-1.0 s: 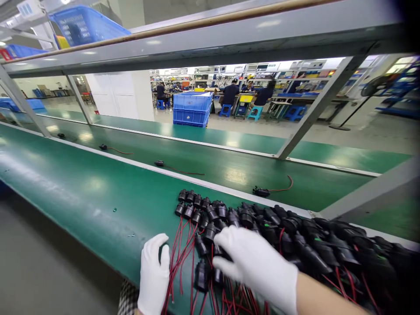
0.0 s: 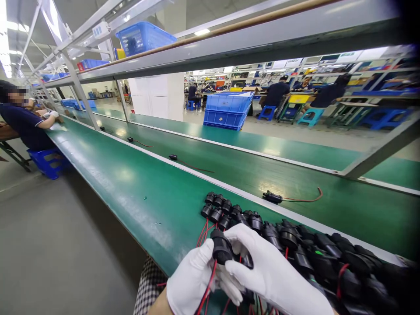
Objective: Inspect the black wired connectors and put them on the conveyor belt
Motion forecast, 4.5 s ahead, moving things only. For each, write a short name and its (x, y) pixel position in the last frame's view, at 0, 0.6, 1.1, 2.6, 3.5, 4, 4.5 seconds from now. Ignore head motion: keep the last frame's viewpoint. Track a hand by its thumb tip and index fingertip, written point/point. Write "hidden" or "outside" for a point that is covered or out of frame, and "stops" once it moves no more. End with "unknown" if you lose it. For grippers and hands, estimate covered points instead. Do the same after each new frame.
black connector with red and black wires: hidden hidden hidden hidden (313, 200) (225, 165) (225, 165)
black connector with red and black wires: hidden hidden hidden hidden hidden (206, 208) (217, 235)
left hand: (211, 238)/(236, 260) (222, 242)/(254, 271) (241, 268)/(237, 238) (226, 241)/(247, 284) (192, 243)/(191, 235) (185, 236)/(190, 234) (209, 231)/(230, 239)
right hand: (234, 260)/(225, 248) (245, 256)/(239, 246) (251, 270)/(232, 239) (239, 271)/(225, 253) (291, 192)/(296, 190) (201, 208)/(207, 204) (224, 248)/(215, 228)

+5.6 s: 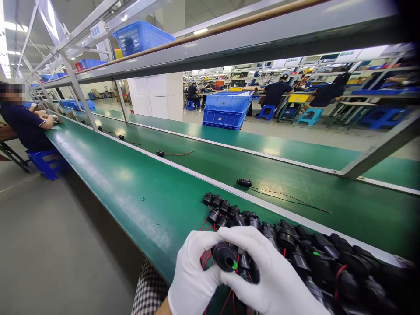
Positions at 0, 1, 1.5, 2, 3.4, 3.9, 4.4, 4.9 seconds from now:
black connector with red and black wires: (225, 256) (217, 252) (372, 151) hidden (285, 204) stops
black connector with red and black wires: hidden hidden hidden hidden (219, 237) (225, 255) (228, 250) (219, 244)
left hand: (228, 264)/(225, 241) (207, 243)/(214, 282) (184, 238)/(186, 230) (188, 245)/(188, 237) (217, 242)/(234, 240) (233, 266)/(228, 241) (230, 264)/(215, 236) (205, 240)/(226, 255)
right hand: (233, 264)/(218, 235) (227, 264)/(211, 240) (341, 161)/(356, 151) (330, 196)/(332, 197) (230, 251)/(220, 224) (238, 271)/(224, 234) (236, 264)/(222, 240) (222, 254)/(217, 240)

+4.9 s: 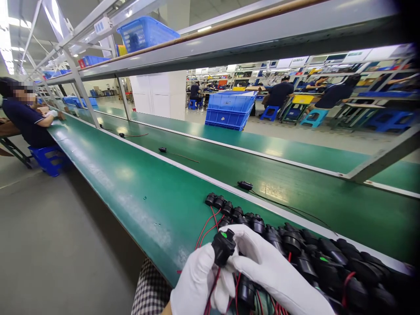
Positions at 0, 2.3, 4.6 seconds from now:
black connector with red and black wires: (223, 247) (201, 166) (201, 166)
left hand: (210, 242)/(231, 258) (194, 245)/(196, 241) (204, 248)/(223, 259)
right hand: (228, 258)/(222, 242) (232, 190)/(232, 185) (218, 261)/(205, 230)

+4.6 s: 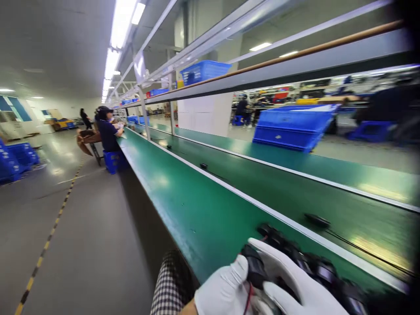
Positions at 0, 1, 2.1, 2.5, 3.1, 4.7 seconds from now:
black connector with red and black wires: (255, 267) (270, 255) (274, 260) (255, 246) outside (276, 189)
left hand: (248, 254)/(270, 275) (253, 253)/(282, 278) (276, 288)/(258, 253) (239, 242)/(265, 274) (225, 243)/(228, 240) (259, 249)/(284, 266)
right hand: (262, 275)/(250, 244) (284, 285)/(259, 242) (275, 272)/(267, 257) (273, 266)/(267, 269) outside (266, 276)/(253, 238)

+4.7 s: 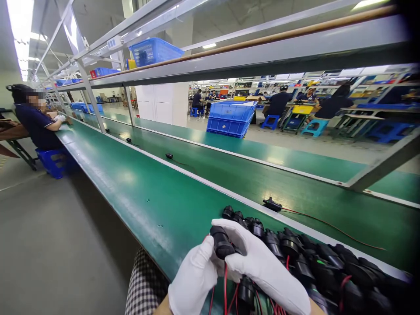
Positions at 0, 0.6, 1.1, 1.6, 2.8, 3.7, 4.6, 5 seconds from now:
black connector with red and black wires: (222, 242) (230, 261) (226, 251) (207, 244) (334, 225) (294, 214) stops
black connector with red and black wires: hidden hidden hidden hidden hidden (214, 228) (223, 241) (226, 251)
left hand: (216, 238)/(235, 244) (235, 270)/(232, 246) (230, 265)/(217, 241) (194, 235)/(212, 273) (192, 242)/(193, 237) (204, 235)/(219, 242) (213, 235)/(227, 255) (238, 272)/(229, 242)
right hand: (222, 259)/(211, 224) (227, 275)/(221, 232) (227, 261)/(221, 234) (218, 252)/(222, 252) (302, 199)/(303, 196) (221, 237)/(214, 220) (233, 251)/(218, 238) (234, 270)/(229, 231)

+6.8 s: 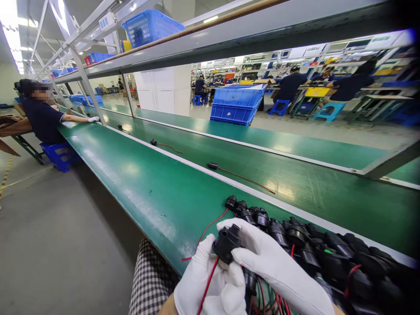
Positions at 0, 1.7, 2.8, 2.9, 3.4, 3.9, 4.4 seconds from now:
black connector with red and black wires: (226, 243) hidden (282, 188) stops
left hand: (210, 231)/(235, 280) (207, 247)/(210, 251) (229, 258)/(227, 234) (233, 265)/(229, 239) (233, 257)/(230, 248) (209, 225)/(237, 252) (209, 221)/(233, 255)

